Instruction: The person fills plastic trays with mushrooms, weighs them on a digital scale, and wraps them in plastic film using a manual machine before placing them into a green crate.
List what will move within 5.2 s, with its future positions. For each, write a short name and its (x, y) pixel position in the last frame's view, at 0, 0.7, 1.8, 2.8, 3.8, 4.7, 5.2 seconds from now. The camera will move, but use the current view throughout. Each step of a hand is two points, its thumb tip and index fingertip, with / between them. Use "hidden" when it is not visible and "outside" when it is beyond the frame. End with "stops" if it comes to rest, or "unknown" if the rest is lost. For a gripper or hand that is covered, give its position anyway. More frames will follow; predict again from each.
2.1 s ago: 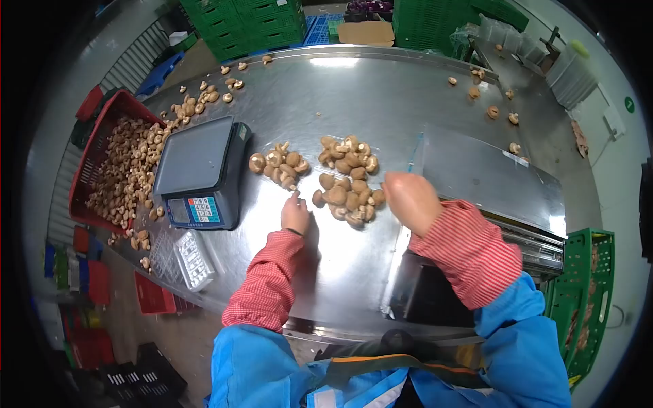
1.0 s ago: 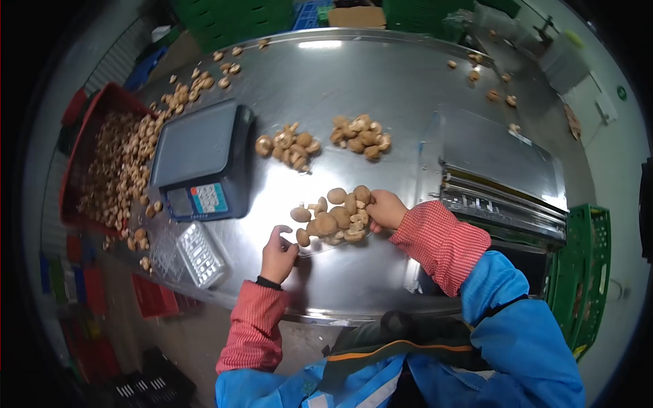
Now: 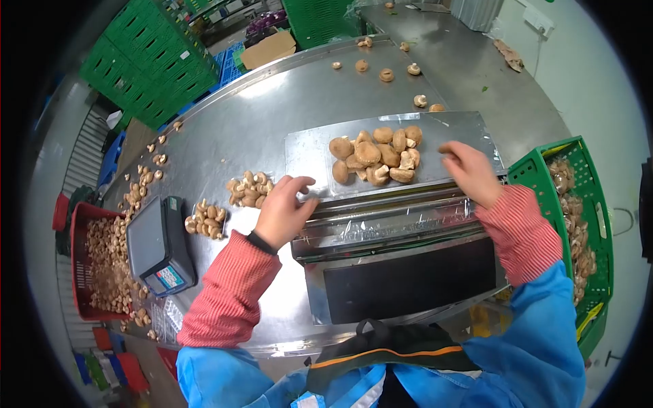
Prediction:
clear plastic tray of mushrooms: (375, 156) (375, 156) (379, 163) (407, 280) (399, 331) (421, 383) (557, 315)
clear plastic wrap film: (396, 221) (384, 217) (373, 176) (389, 276) (397, 332) (388, 210) (388, 210)
left hand: (313, 203)/(312, 184) (288, 221)/(289, 223) (324, 160)/(326, 167) (339, 285)/(342, 284) (318, 338)/(322, 347) (359, 374)/(382, 349) (516, 327)/(523, 304)
right hand: (449, 161)/(444, 152) (477, 208)/(485, 208) (423, 143)/(416, 140) (463, 259)/(455, 263) (485, 300)/(483, 302) (419, 387)/(401, 385) (575, 324)/(572, 300)

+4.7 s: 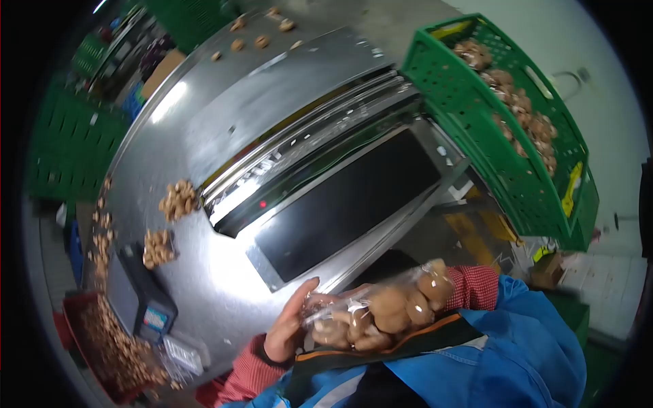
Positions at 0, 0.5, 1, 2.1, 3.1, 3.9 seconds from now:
clear plastic tray of mushrooms: (380, 309) (528, 172) (557, 150) (323, 72) hidden hidden
clear plastic tray of mushrooms: (179, 200) (179, 200) (179, 200) (167, 207) (151, 162) (236, 105)
clear plastic wrap film: (311, 146) (311, 146) (311, 146) (311, 146) (311, 146) (299, 160)
left hand: (300, 321)/(322, 285) (474, 201)/(470, 174) (499, 187)/(499, 186) (157, 219)/(158, 215) (138, 195)/(139, 195) (199, 208)/(197, 187)
right hand: (382, 315)/(356, 319) (554, 174)/(534, 151) (566, 139)/(574, 140) (168, 187)/(173, 183) (164, 127)/(175, 130) (346, 82)/(333, 71)

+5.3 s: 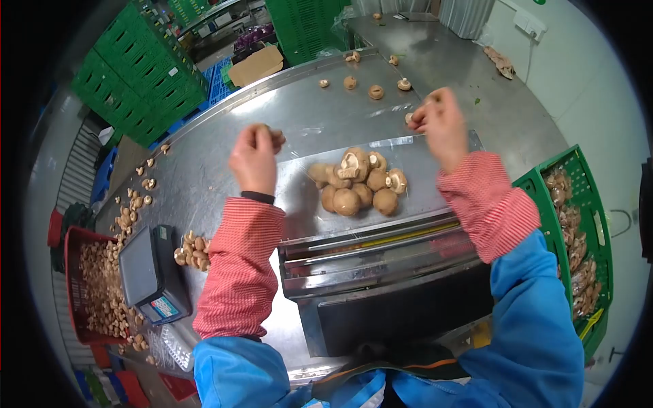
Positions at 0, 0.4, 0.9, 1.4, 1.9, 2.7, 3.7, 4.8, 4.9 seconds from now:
clear plastic tray of mushrooms: (358, 184) (358, 184) (373, 217) (388, 337) (389, 343) (387, 356) outside (377, 257) (372, 193)
clear plastic wrap film: (352, 153) (361, 193) (369, 215) (380, 319) (394, 334) (386, 356) (387, 257) stops
left hand: (264, 126)/(271, 129) (313, 181)/(316, 177) (313, 194)/(317, 200) (323, 328)/(327, 329) (333, 341)/(336, 348) (332, 360)/(333, 364) (317, 401)/(327, 377) (324, 260)/(313, 222) (324, 192)/(317, 168)
right hand: (426, 101)/(426, 103) (390, 160)/(394, 164) (405, 181)/(405, 188) (425, 295)/(426, 291) (453, 319)/(453, 319) (451, 333)/(453, 336) (355, 406)/(353, 407) (424, 201)/(421, 205) (408, 139)/(407, 146)

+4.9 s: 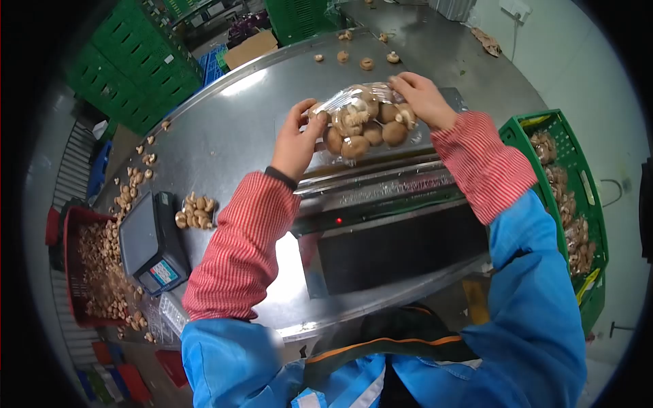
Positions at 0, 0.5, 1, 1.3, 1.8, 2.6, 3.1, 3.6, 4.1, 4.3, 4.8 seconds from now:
clear plastic tray of mushrooms: (363, 122) (362, 127) (362, 127) (362, 127) (362, 127) (379, 255) (357, 270) (365, 267) (393, 307) (392, 308) (392, 370)
clear plastic wrap film: (383, 189) (383, 189) (376, 178) (358, 96) (355, 138) (373, 248) (368, 264) (364, 267) (390, 308) (392, 308) (380, 185)
left hand: (324, 116)/(317, 103) (282, 185)/(295, 163) (302, 192)/(305, 187) (255, 62)/(266, 62) (313, 122)/(306, 133) (326, 250)/(325, 251) (303, 274)/(306, 280) (301, 277)/(305, 286) (319, 314)/(323, 320) (364, 311)/(367, 305) (367, 340)/(369, 335)
right hand: (392, 80)/(392, 89) (439, 132)/(433, 114) (453, 169)/(452, 168) (442, 38)/(440, 44) (385, 103)/(389, 111) (431, 238)/(428, 235) (455, 228)/(453, 240) (427, 235)/(426, 246) (459, 276)/(458, 287) (418, 293)/(407, 294) (379, 326)/(380, 326)

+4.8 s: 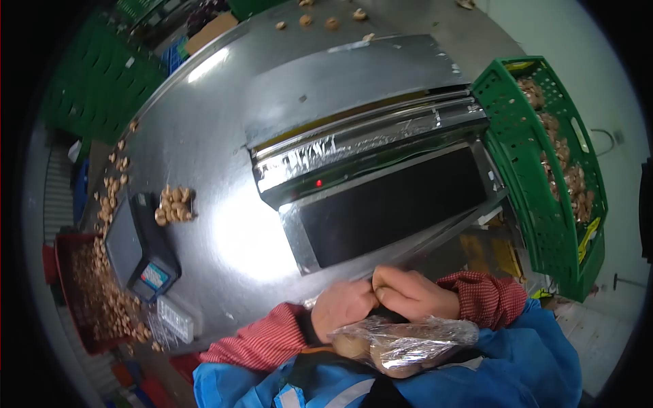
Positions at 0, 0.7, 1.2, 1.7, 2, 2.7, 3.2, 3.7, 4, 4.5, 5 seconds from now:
clear plastic tray of mushrooms: (402, 345) (527, 170) (515, 98) hidden hidden hidden hidden hidden hidden hidden hidden
clear plastic tray of mushrooms: (174, 205) (174, 205) (174, 205) (174, 205) (174, 205) (188, 210) (195, 212) (321, 79) (329, 84) stops
clear plastic wrap film: (367, 141) (367, 141) (367, 141) (367, 141) (367, 141) (367, 141) (367, 141) (367, 141) (367, 141) (351, 150) (316, 57)
left hand: (369, 313)/(371, 307) (496, 189)/(474, 148) (443, 186)/(441, 179) (318, 244)/(321, 233) (171, 268)/(174, 262) (160, 228)/(160, 225) (172, 231)/(173, 223) (267, 91)/(271, 84) (275, 96)/(275, 88) (273, 164)/(281, 147) (189, 34)/(199, 32)
right hand: (380, 298)/(381, 296) (548, 172)/(540, 161) (531, 88)/(524, 91) (511, 53)/(515, 56) (209, 183)/(214, 175) (198, 198)/(205, 195) (205, 191)/(210, 188) (359, 62)/(365, 60) (378, 75)/(380, 75) (422, 108)/(414, 106) outside

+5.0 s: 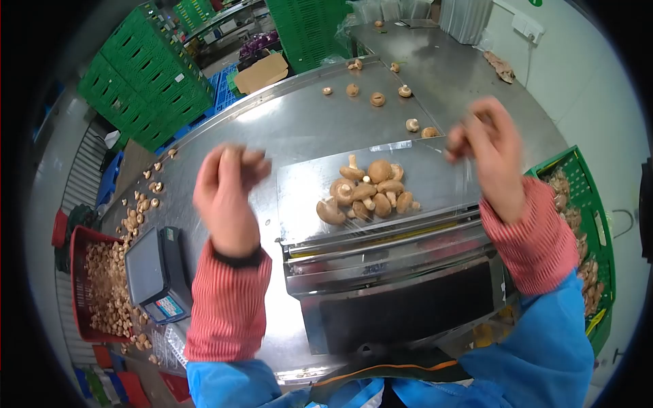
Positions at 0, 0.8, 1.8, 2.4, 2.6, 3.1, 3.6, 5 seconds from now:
clear plastic tray of mushrooms: (366, 194) (371, 209) (391, 323) (394, 358) (401, 352) outside (479, 383) hidden
clear plastic wrap film: (357, 178) (365, 212) (389, 317) (394, 358) (392, 246) stops
left hand: (230, 150)/(241, 144) (313, 196)/(316, 203) (330, 329)/(332, 336) (342, 360)/(346, 364) (387, 367)/(395, 351) outside/(371, 386) (427, 386)/(441, 364) (441, 357)/(442, 347)
right hand: (467, 116)/(463, 122) (400, 170)/(395, 182) (457, 291)/(455, 302) (449, 337)/(442, 343) (411, 345)/(401, 345) outside (499, 370)/(496, 351) (570, 219)/(572, 221)

